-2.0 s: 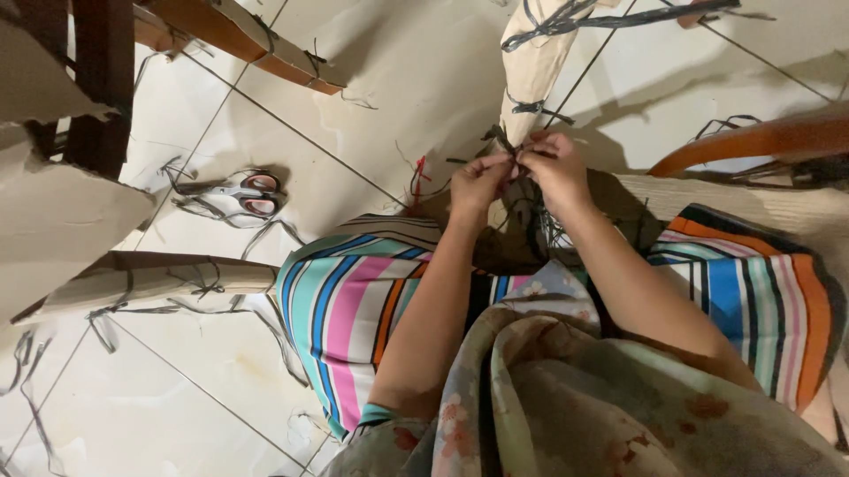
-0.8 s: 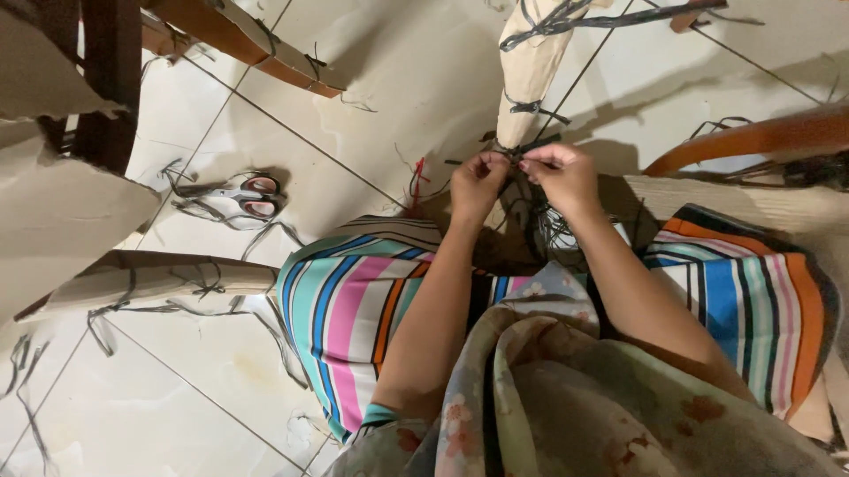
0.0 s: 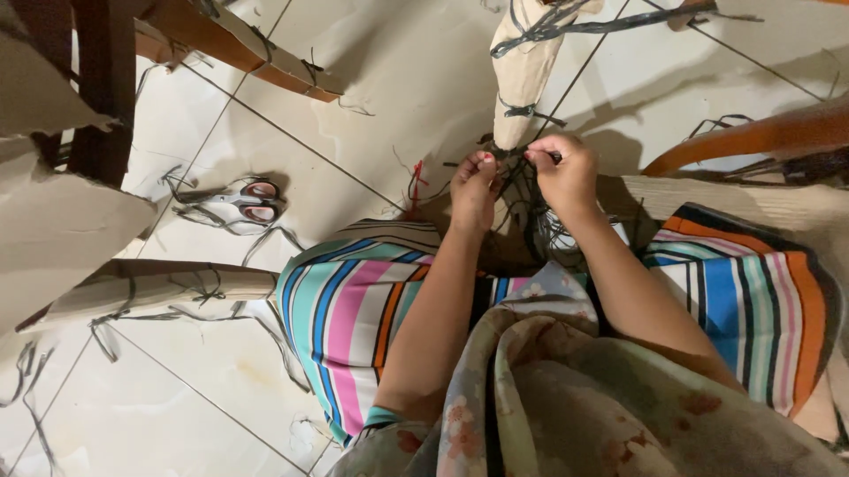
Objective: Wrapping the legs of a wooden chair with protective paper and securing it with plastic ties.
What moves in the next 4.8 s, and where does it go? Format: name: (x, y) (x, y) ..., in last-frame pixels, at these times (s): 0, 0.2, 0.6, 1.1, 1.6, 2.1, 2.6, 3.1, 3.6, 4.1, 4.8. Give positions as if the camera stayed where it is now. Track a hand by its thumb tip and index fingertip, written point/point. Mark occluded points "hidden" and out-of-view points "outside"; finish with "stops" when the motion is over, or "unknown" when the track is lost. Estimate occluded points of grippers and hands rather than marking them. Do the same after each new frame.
orange wooden chair: (743, 136) (743, 136) (743, 136) (743, 136) (743, 136) (743, 136) outside outside outside outside outside
bundle of black plastic ties: (544, 225) (544, 225) (544, 225) (536, 202) (580, 218) (641, 213) (639, 214) (639, 214) (639, 214) (598, 213) (589, 217)
black plastic tie: (511, 154) (511, 154) (508, 155) (449, 94) stops
left hand: (492, 155)/(490, 157) (487, 154)/(486, 156) (491, 166)/(481, 161) (525, 244)/(518, 224) (552, 242)/(557, 228) (540, 203)/(559, 198) (520, 191)/(496, 127) (498, 160)/(464, 94) (468, 128)/(427, 60) (541, 211)/(535, 153) (549, 225)/(557, 199)
right hand: (529, 152)/(530, 147) (534, 149)/(531, 146) (550, 153)/(558, 133) (545, 202)/(560, 191) (583, 194)/(589, 176) (656, 164)/(677, 182) (662, 143)/(665, 135) (617, 148)/(620, 141) (577, 134)/(584, 129) (622, 175)/(615, 160) (649, 211)/(636, 209)

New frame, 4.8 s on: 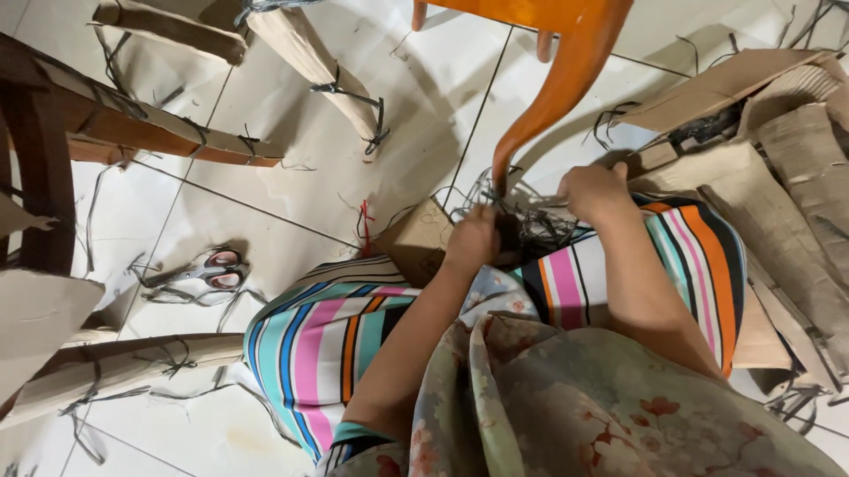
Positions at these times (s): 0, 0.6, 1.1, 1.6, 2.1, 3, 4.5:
brown cardboard wrapping sheet: (683, 170) (671, 107) (649, 122) (616, 177) (654, 113) (558, 148) (537, 131)
bundle of black plastic ties: (520, 219) (518, 229) (496, 224) (503, 224) (503, 231) (512, 238) (509, 252)
left hand: (496, 234)/(498, 210) (509, 250)/(514, 220) (500, 242)/(510, 208) (506, 246)/(515, 208) (504, 255)/(511, 238) (507, 251)/(513, 213) (520, 248)/(519, 234)
right hand: (575, 202)/(566, 202) (539, 187)/(535, 195) (529, 172)/(549, 166) (542, 190)/(558, 210) (566, 184)/(581, 170) (546, 161)/(558, 148) (544, 164)/(549, 157)

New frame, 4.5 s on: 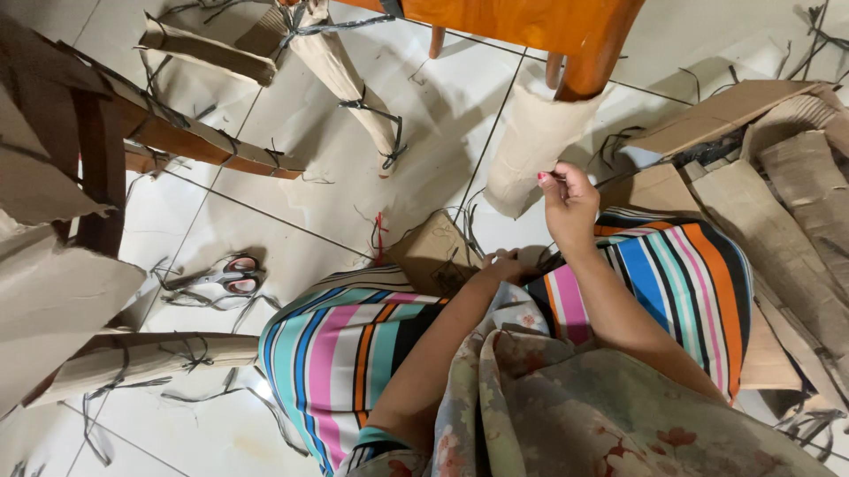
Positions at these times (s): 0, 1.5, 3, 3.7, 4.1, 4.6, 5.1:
bundle of black plastic ties: (511, 260) (502, 267) (487, 258) (482, 255) (457, 238) (434, 238) (428, 239)
left hand: (522, 259)/(521, 246) (511, 290)/(511, 289) (525, 283)/(525, 285) (508, 281)/(510, 283) (476, 265)/(480, 267) (424, 225)/(423, 214) (426, 221)/(431, 209)
right hand: (545, 176)/(549, 170) (519, 244)/(522, 237) (496, 253)/(494, 247) (461, 274)/(441, 273) (451, 233)/(451, 224) (473, 213)/(461, 204) (476, 202)/(468, 203)

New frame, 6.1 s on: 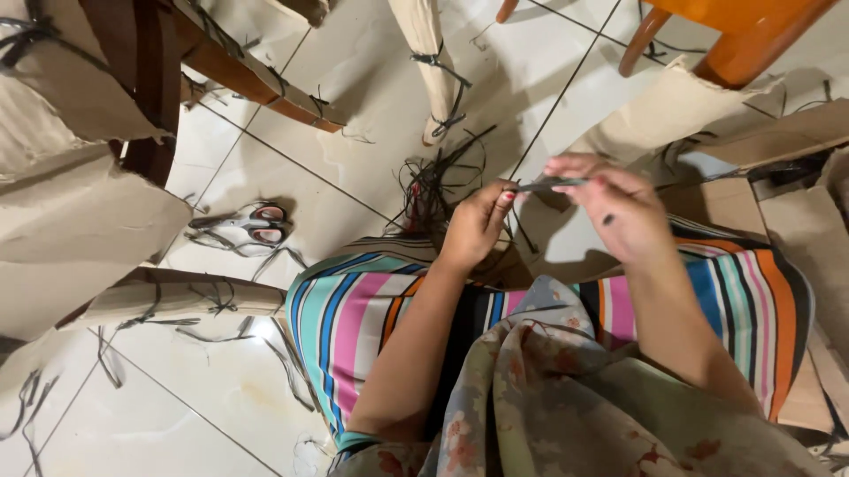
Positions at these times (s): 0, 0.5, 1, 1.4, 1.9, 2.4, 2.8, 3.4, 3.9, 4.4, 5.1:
brown cardboard wrapping sheet: (657, 117) (657, 117) (657, 117) (657, 117) (679, 105) (694, 97) (712, 83) (716, 82) (726, 94) (673, 98) (713, 70)
black plastic tie: (541, 186) (595, 257) (659, 218) (700, 196) (795, 120) (745, 132) (739, 121) (683, 92) (689, 96) (632, 64) (704, 97)
left hand: (510, 195)/(522, 194) (560, 236)/(557, 252) (655, 213)/(648, 234) (626, 178)/(591, 134) (686, 134)/(652, 78) (690, 132)/(656, 59) (659, 98)/(679, 55) (689, 87)/(683, 70) (689, 97)/(701, 94) (594, 70)/(605, 71) (683, 115)/(703, 121)
right hand: (592, 180)/(578, 193) (699, 339)/(708, 293) (667, 240)/(654, 196) (720, 243)/(720, 260) (789, 167)/(800, 155) (729, 90)/(738, 75) (687, 100)/(704, 66) (672, 98)/(700, 69) (702, 112)/(721, 137) (670, 66)/(708, 79) (679, 67)/(769, 57)

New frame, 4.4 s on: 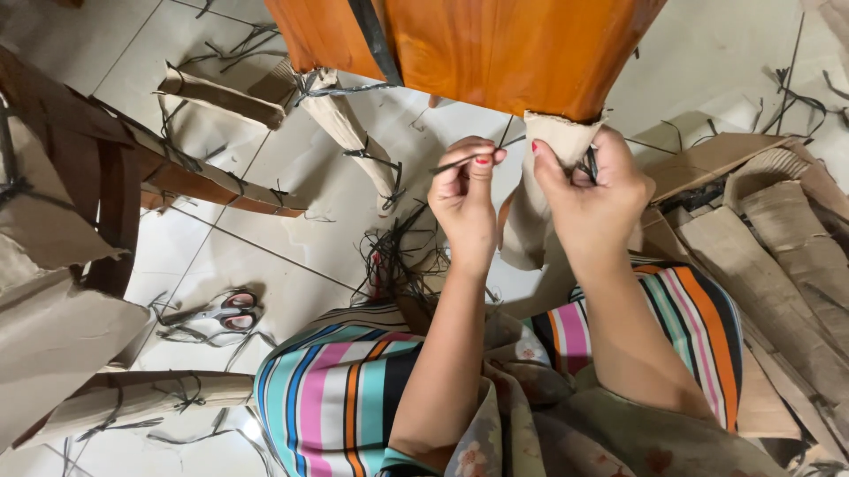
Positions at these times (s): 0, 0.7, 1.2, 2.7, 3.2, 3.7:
brown cardboard wrapping sheet: (547, 166) (570, 142) (568, 137) (562, 160) stops
black plastic tie: (511, 143) (565, 163) (606, 171) (595, 202) (589, 200) (557, 139)
left hand: (482, 151)/(490, 151) (547, 181)/(562, 184) (591, 171)/(599, 168) (567, 177)/(573, 170) (553, 173)/(576, 168) (552, 148)/(549, 121)
right hand: (541, 141)/(570, 147) (550, 140)/(606, 129) (589, 186)/(615, 162) (611, 200)/(612, 200) (564, 194)/(586, 187) (564, 161)/(561, 167)

